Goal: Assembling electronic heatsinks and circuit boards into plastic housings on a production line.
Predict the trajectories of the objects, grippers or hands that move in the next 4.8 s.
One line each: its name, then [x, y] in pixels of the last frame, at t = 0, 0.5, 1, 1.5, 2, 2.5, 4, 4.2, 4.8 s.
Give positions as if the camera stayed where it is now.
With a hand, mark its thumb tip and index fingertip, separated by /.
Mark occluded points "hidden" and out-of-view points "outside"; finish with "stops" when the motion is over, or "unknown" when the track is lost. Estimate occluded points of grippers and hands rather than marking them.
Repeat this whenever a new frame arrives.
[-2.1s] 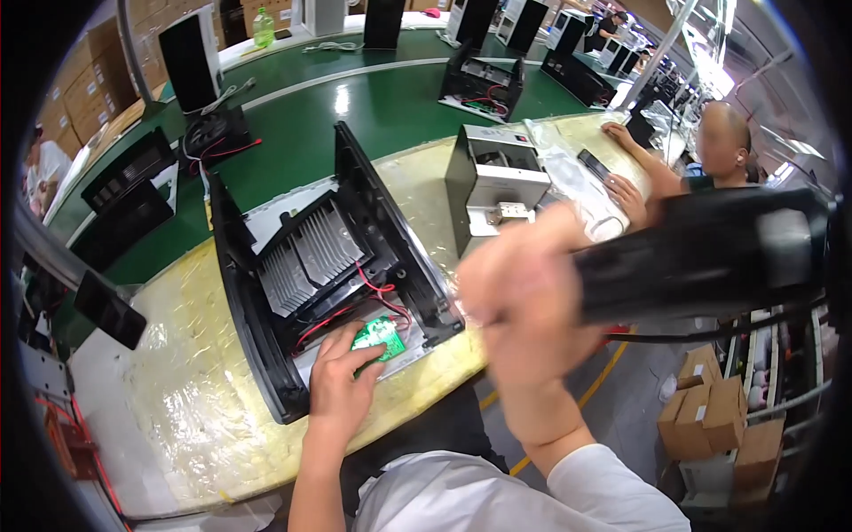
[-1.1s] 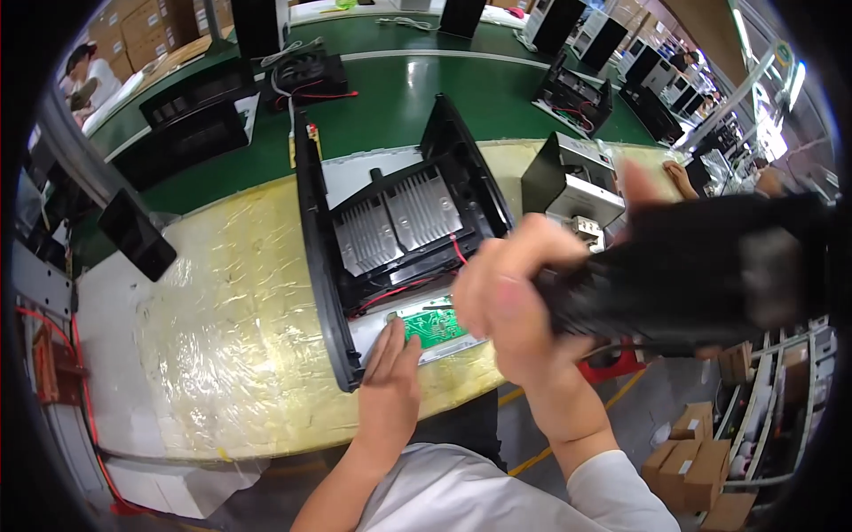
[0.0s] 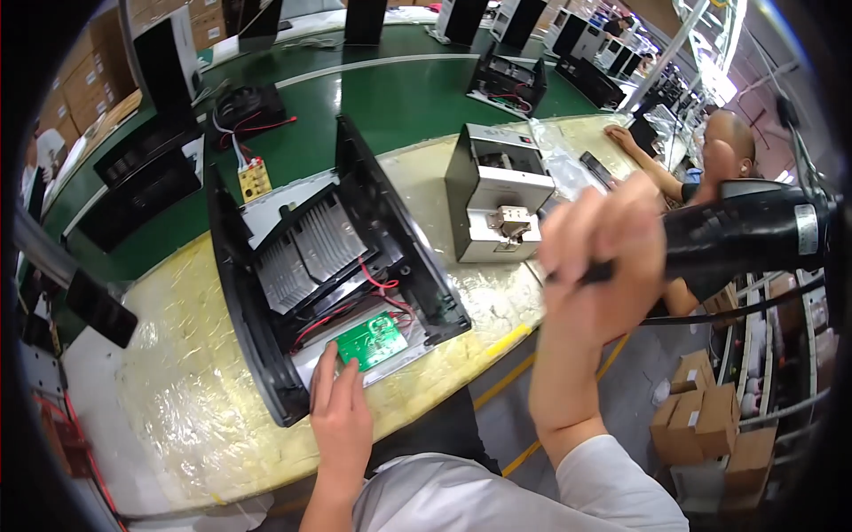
black electric screwdriver: [706, 237] [622, 152] [584, 265] [537, 246] [502, 207] [541, 149] [502, 124] stops
black and white plastic housing: [330, 277] [330, 277] [330, 277] [330, 277] [330, 277] [330, 277] [330, 277] [318, 242] [306, 245]
black fan and heatsink module: [313, 255] [313, 255] [313, 255] [313, 255] [313, 255] [303, 222] [327, 235] [327, 235] [317, 244]
green circuit board: [371, 342] [355, 346] [387, 336] [393, 325] [368, 325] [360, 308] stops
left hand: [360, 381]/[354, 366] [365, 388]/[358, 370] [396, 382]/[390, 365] [407, 374]/[400, 354] [391, 368]/[384, 346] [315, 265]/[288, 176] [350, 281]/[315, 182] [343, 291]/[318, 189] [337, 305]/[313, 205]
right hand: [621, 209]/[601, 229] [578, 157]/[581, 140] [447, 340]/[511, 202] [424, 310]/[464, 204] [378, 298]/[394, 268] [517, 163]/[543, 143] [446, 268]/[430, 237] [383, 226]/[369, 174] [378, 230]/[357, 182]

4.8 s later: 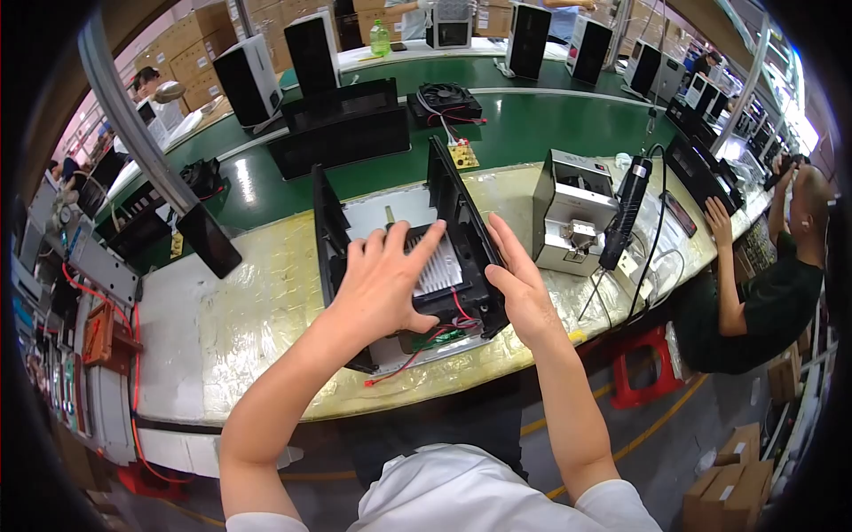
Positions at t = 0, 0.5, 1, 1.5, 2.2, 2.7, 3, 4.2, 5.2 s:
black and white plastic housing: [406, 263] [408, 261] [403, 262] [369, 239] [343, 143] stops
black fan and heatsink module: [419, 266] [418, 265] [408, 284] [376, 267] [346, 136] stops
green circuit board: [437, 338] [437, 334] [428, 343] [398, 332] [357, 182] stops
black and white plastic housing: [341, 130] [341, 130] [361, 124] [348, 58] [387, 318] [363, 255] [370, 292] [367, 285] [367, 285]
black fan and heatsink module: [445, 105] [445, 105] [445, 105] [445, 105] [445, 105] [445, 105] [445, 105] [456, 16] [374, 101]
green and yellow circuit board: [462, 156] [462, 156] [462, 156] [462, 156] [462, 156] [462, 156] [462, 156] [487, 121] [462, 285]
left hand: [424, 325]/[438, 225] [424, 322]/[447, 228] [341, 145]/[337, 113] [315, 90]/[314, 62] [303, 320]/[315, 317] [306, 229]/[313, 223] [288, 297]/[298, 289] [354, 126]/[339, 107] [303, 139]/[325, 110]
right hand: [491, 273]/[490, 218] [478, 273]/[477, 216] [476, 338]/[487, 284] [454, 305]/[458, 290] [482, 278]/[458, 234] [437, 238]/[422, 208] [477, 130]/[490, 114] [469, 55]/[516, 9] [431, 190]/[444, 63]

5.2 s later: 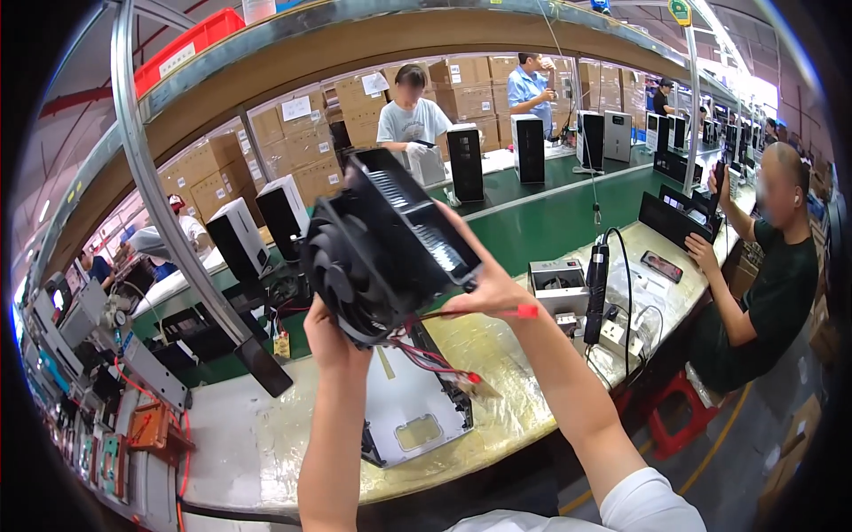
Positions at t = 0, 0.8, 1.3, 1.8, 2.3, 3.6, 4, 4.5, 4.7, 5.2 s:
black electric screwdriver: [596, 290] [596, 290] [596, 290] [596, 290] [678, 268] [780, 253] [544, 341] [474, 306] [464, 307] [697, 229]
black fan and heatsink module: [386, 246] [382, 190] [380, 339] [406, 377] stops
green and yellow circuit board: [479, 388] [420, 388] [445, 447] [471, 452] [467, 474] [478, 474] [502, 456] [493, 457] [482, 462] [460, 465]
left hand: [326, 279]/[343, 253] [453, 378]/[411, 386] [461, 463]/[444, 449] [474, 472]/[474, 456] [479, 488]/[472, 474] [485, 486]/[480, 474] [504, 474]/[497, 461] [496, 475]/[490, 460] [490, 475]/[483, 460] [462, 484]/[457, 471]
right hand: [442, 317]/[437, 206] [435, 261]/[428, 118] [442, 370]/[366, 305] [427, 395]/[376, 360] [679, 277]/[676, 281] [764, 219]/[751, 241] [461, 396]/[472, 386] [441, 376]/[467, 302] [437, 372]/[447, 314] [649, 243]/[674, 184]

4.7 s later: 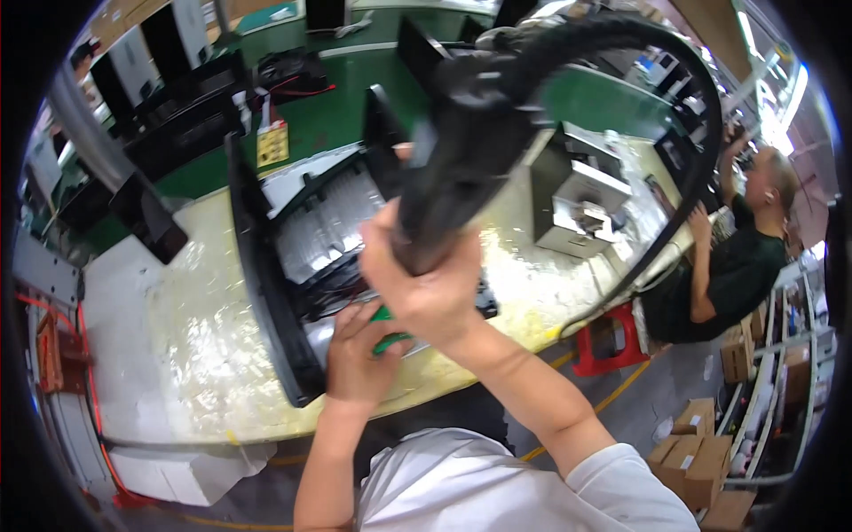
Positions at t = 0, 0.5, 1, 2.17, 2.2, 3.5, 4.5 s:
black electric screwdriver: [455, 166] [691, 203] [739, 345] [648, 339] [694, 344] [458, 308] [554, 200]
black fan and heatsink module: [333, 229] [333, 229] [333, 229] [333, 229] [333, 229] [333, 229] [290, 217]
green and yellow circuit board: [389, 330] [367, 330] [361, 328] [349, 327] [348, 327] [365, 315] [329, 313]
left hand: [399, 349]/[395, 331] [369, 354]/[365, 340] [343, 362]/[341, 347] [340, 363]/[337, 348] [338, 363]/[334, 347] [368, 361]/[364, 346] [312, 264]/[298, 162]
right hand: [372, 231]/[401, 162] [640, 181]/[684, 150] [722, 291]/[690, 304] [474, 267]/[485, 246] [578, 258]/[566, 260] [345, 320]/[372, 243] [533, 220]/[581, 198]

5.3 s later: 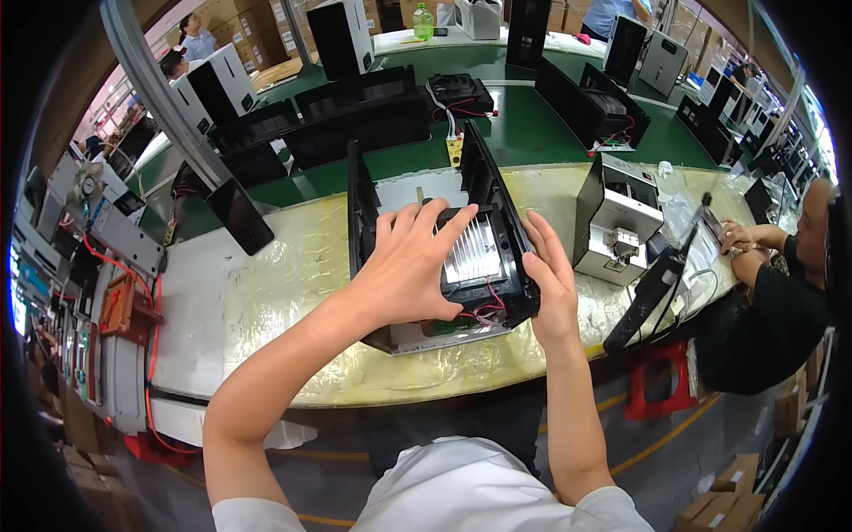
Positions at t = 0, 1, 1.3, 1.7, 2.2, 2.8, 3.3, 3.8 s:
black and white plastic housing: [439, 246] [422, 252] [434, 253] [405, 211] [525, 94] [594, 111] stops
black fan and heatsink module: [450, 250] [433, 260] [431, 260] [408, 227] [539, 105] [607, 111] stops
green and yellow circuit board: [455, 322] [448, 332] [450, 329] [433, 306] [522, 232] [611, 151] stops
black and white plastic housing: [357, 117] [357, 117] [357, 117] [357, 117] [357, 117] [357, 117] [388, 182] [368, 227]
left hand: [451, 306]/[469, 209] [438, 315]/[456, 222] [400, 278]/[376, 194] [355, 298]/[333, 236] [533, 128]/[492, 90] [579, 154]/[569, 116] [368, 264]/[376, 246] [388, 130]/[399, 98]
right hand: [528, 255]/[529, 214] [509, 262]/[505, 228] [510, 254]/[509, 227] [502, 229]/[495, 191] [588, 120]/[585, 110] [600, 67]/[591, 57] [465, 85]/[458, 63] [432, 316]/[433, 294]

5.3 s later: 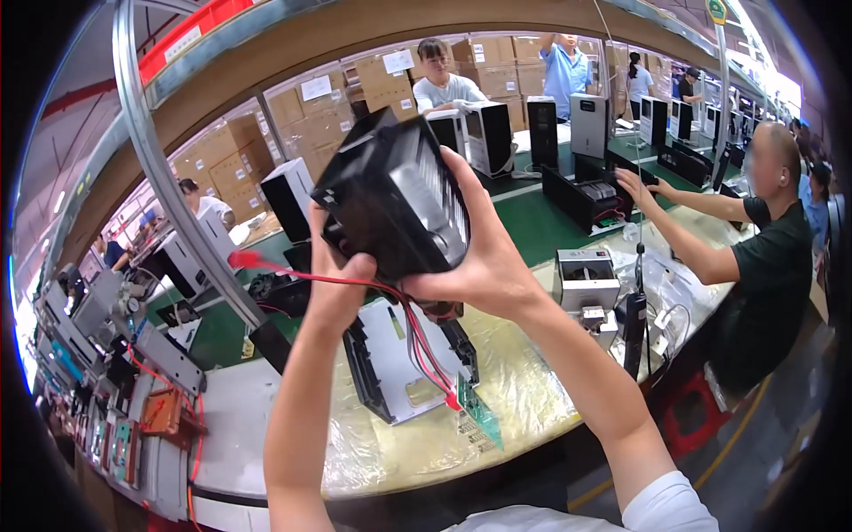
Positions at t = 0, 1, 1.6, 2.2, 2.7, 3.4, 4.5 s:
black electric screwdriver: [635, 330] [635, 330] [635, 330] [635, 330] [715, 308] [721, 194] [589, 294]
black fan and heatsink module: [393, 197] [409, 180] [412, 314] [436, 343] stops
green and yellow circuit board: [479, 412] [435, 361] [467, 392] [485, 438] [486, 442] [470, 458] [526, 436]
left hand: [377, 247]/[330, 187] [457, 367]/[414, 363] [460, 413]/[459, 390] [487, 462]/[488, 438] [484, 465]/[486, 441] [463, 483]/[466, 457] [514, 463]/[521, 438]
right hand: [414, 281]/[455, 150] [442, 251]/[441, 128] [454, 336]/[401, 292] [588, 298]/[584, 255] [706, 323]/[710, 306] [689, 203]/[693, 141] [502, 348]/[528, 277]

